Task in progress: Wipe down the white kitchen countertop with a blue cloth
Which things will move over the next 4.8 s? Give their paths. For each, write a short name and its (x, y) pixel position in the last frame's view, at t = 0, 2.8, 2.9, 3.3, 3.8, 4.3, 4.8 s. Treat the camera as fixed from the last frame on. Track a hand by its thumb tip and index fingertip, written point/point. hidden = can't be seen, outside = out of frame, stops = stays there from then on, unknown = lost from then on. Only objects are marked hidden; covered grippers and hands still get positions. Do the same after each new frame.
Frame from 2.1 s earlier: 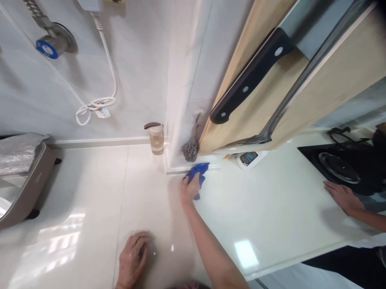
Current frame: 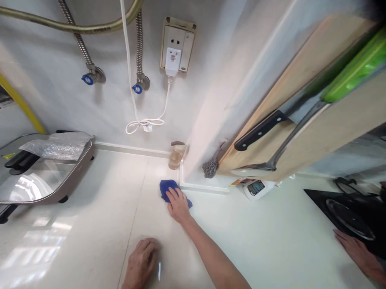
blue cloth: (173, 193) (250, 212) (240, 208) (194, 225) (234, 253) (232, 215) (192, 199)
right hand: (169, 204)/(166, 193) (238, 208)/(244, 202) (228, 208)/(233, 200) (183, 236)/(185, 220) (230, 269)/(227, 253) (225, 219)/(227, 211) (183, 204)/(186, 194)

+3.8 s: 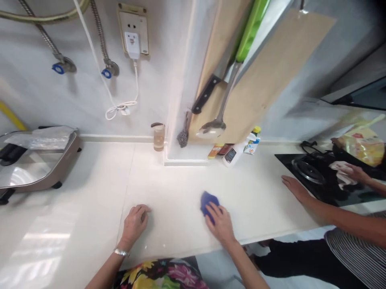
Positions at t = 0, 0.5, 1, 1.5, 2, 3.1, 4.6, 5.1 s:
blue cloth: (210, 206) (210, 180) (175, 172) (153, 196) (202, 227) (140, 231) (220, 171) (219, 162)
left hand: (144, 214)/(150, 212) (144, 214)/(149, 213) (143, 216)/(149, 214) (133, 209)/(136, 204) (140, 207)/(142, 202) (127, 203)/(131, 200) (137, 205)/(136, 206) unknown
right hand: (208, 217)/(206, 207) (203, 183)/(206, 177) (167, 177)/(170, 170) (146, 211)/(145, 200) (200, 242)/(195, 230) (136, 246)/(132, 239) (213, 172)/(216, 167) (212, 162)/(215, 158)

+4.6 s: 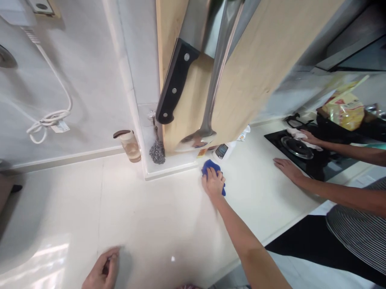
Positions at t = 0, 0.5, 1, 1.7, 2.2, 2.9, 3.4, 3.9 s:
blue cloth: (213, 173) (210, 162) (204, 183) (210, 249) (235, 210) (159, 247) (165, 274) (128, 257)
right hand: (206, 177)/(208, 169) (202, 163)/(205, 157) (196, 187)/(197, 178) (212, 268)/(205, 249) (226, 211)/(229, 201) (164, 270)/(149, 251) (174, 268)/(173, 253) (177, 249)/(175, 236)

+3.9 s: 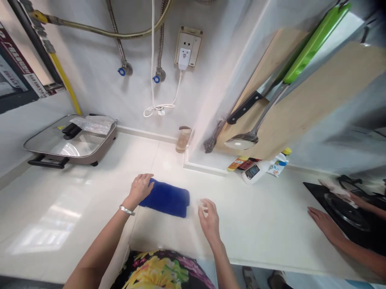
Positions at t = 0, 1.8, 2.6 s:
blue cloth: (166, 197) (155, 151) (163, 210)
left hand: (155, 182)/(156, 177) (166, 157)/(163, 149) (171, 228)/(176, 207)
right hand: (200, 207)/(200, 201) (197, 220)/(197, 213) (198, 224)/(197, 215)

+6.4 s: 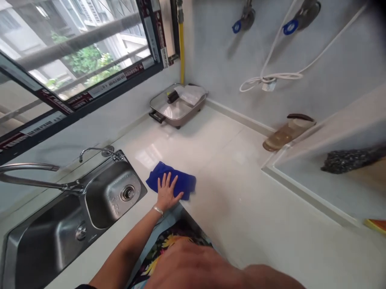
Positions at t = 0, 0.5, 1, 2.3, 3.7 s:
blue cloth: (171, 181) (158, 158) (149, 136) (170, 156) (130, 142)
left hand: (182, 193)/(176, 176) (168, 165)/(163, 153) (161, 138)/(154, 131) (180, 165)/(177, 152) (138, 144)/(135, 136)

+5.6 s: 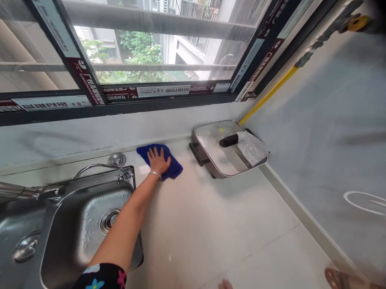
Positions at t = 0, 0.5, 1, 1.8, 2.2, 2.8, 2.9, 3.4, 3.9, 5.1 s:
blue cloth: (160, 161) (183, 157) (165, 167) (160, 259) (176, 272) outside outside outside outside outside
left hand: (170, 158)/(162, 149) (192, 157)/(188, 147) (174, 168)/(172, 157) (171, 263)/(176, 242) (187, 280)/(193, 256) outside outside outside outside outside

